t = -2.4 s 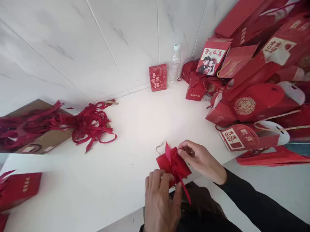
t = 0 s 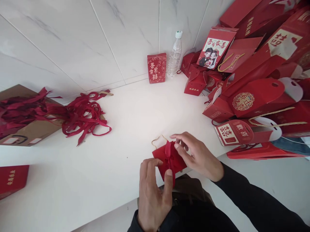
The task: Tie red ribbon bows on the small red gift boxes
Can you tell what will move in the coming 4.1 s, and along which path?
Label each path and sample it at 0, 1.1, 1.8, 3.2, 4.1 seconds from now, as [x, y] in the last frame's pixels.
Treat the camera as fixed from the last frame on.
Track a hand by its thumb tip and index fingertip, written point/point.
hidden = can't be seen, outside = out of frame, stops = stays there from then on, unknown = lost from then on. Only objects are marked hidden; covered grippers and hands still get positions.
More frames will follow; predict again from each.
left hand: [165, 169]/[166, 169] [164, 178]/[167, 176] [162, 177]/[166, 175] [162, 165]/[167, 176] [159, 150]/[159, 148]
right hand: [175, 146]/[169, 139] [173, 143]/[172, 145] [175, 141]/[180, 144] [174, 168]/[169, 169] [179, 155]/[177, 157]

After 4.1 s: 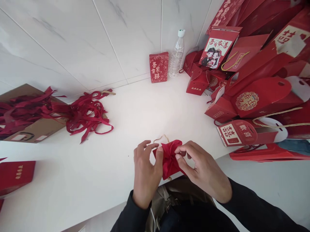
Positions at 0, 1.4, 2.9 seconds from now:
small red gift box with gold cord handle: [169, 160] [171, 160] [161, 170]
red ribbon bow: [170, 155] [173, 155] [163, 170]
left hand: [160, 149]/[160, 147] [169, 156]/[157, 148] [162, 187]/[146, 159]
right hand: [180, 155]/[178, 156] [175, 142]/[174, 144] [175, 153]/[167, 149]

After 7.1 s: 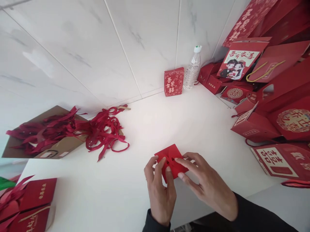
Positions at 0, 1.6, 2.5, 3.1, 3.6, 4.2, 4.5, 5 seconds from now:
small red gift box with rounded flaps: [170, 162] [168, 169] [173, 175] [169, 178] [168, 176] [169, 177] [170, 177] [176, 174]
long red ribbon: hidden hidden [197, 167] [222, 219] [219, 219] [160, 179] [159, 180] [155, 176]
left hand: [167, 171]/[168, 161] [155, 189]/[160, 179] [168, 176]/[174, 169] [165, 177]/[169, 176] [159, 181]/[152, 173] [157, 182]/[154, 174] [153, 179]/[157, 182] [104, 190]/[104, 193]

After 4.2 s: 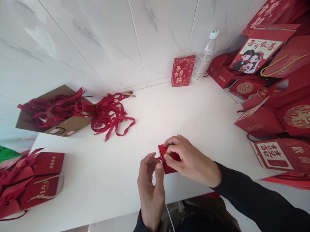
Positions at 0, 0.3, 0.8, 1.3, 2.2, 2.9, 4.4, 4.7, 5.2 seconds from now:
small red gift box with rounded flaps: [170, 159] [170, 158] [176, 156] [174, 155] [181, 159] [183, 161] [183, 163] stops
long red ribbon: [160, 159] [159, 160] [156, 157] [173, 154] [190, 151] [173, 162] [180, 156] [179, 163] [179, 164]
left hand: [158, 162]/[155, 156] [154, 159]/[157, 162] [108, 165]/[107, 168] [162, 154]/[161, 145] [177, 154]/[167, 141] [175, 147]/[180, 150] [172, 162]/[174, 159] [159, 163]/[163, 168] [175, 172]/[175, 158]
right hand: [165, 154]/[171, 163] [165, 159]/[165, 157] [178, 166]/[177, 138] [190, 155]/[189, 159] [193, 152]/[190, 157] [181, 147]/[165, 135] [191, 147]/[193, 153] [204, 149]/[204, 155] [196, 152]/[194, 163]

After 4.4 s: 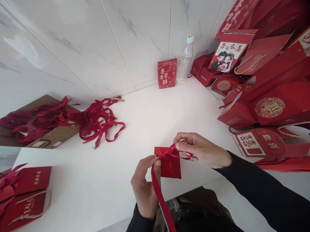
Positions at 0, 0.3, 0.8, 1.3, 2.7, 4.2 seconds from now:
small red gift box with rounded flaps: [168, 162] [169, 163] [169, 163] [172, 166] [177, 167] [177, 167]
long red ribbon: [166, 156] [166, 163] [167, 163] [170, 164] [174, 166] [175, 165]
left hand: [159, 163]/[161, 159] [147, 165]/[151, 170] [162, 172]/[163, 158] [157, 168]/[162, 167] [145, 169]/[151, 166] [160, 165]/[162, 167]
right hand: [173, 146]/[177, 151] [187, 147]/[189, 152] [181, 150]/[181, 161] [188, 144]/[190, 152] [188, 146]/[186, 153] [188, 150]/[188, 157]

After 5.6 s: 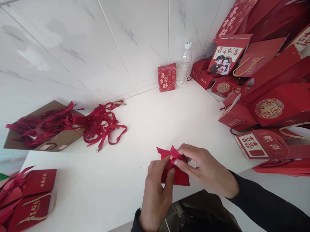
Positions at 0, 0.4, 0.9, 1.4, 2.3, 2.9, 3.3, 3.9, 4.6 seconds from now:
small red gift box with rounded flaps: [176, 169] [175, 173] [178, 174] [184, 175] [188, 194] [189, 193] [190, 191] [196, 195] [192, 195]
long red ribbon: [173, 157] [174, 163] [177, 159] [181, 160] [179, 176] [178, 177] [182, 181] [181, 187] [180, 180]
left hand: [173, 171]/[172, 161] [172, 172]/[176, 174] [179, 176]/[185, 181] [175, 170]/[178, 169] [176, 172]/[180, 175] [184, 177]/[185, 179] [175, 174]/[181, 184] [190, 183]/[189, 187] [181, 175]/[188, 174]
right hand: [175, 158]/[177, 165] [182, 154]/[181, 159] [185, 167]/[177, 160] [188, 163]/[187, 165] [186, 179]/[180, 185] [179, 173]/[173, 174] [197, 175]/[192, 179] [183, 178]/[180, 182] [191, 184]/[190, 188]

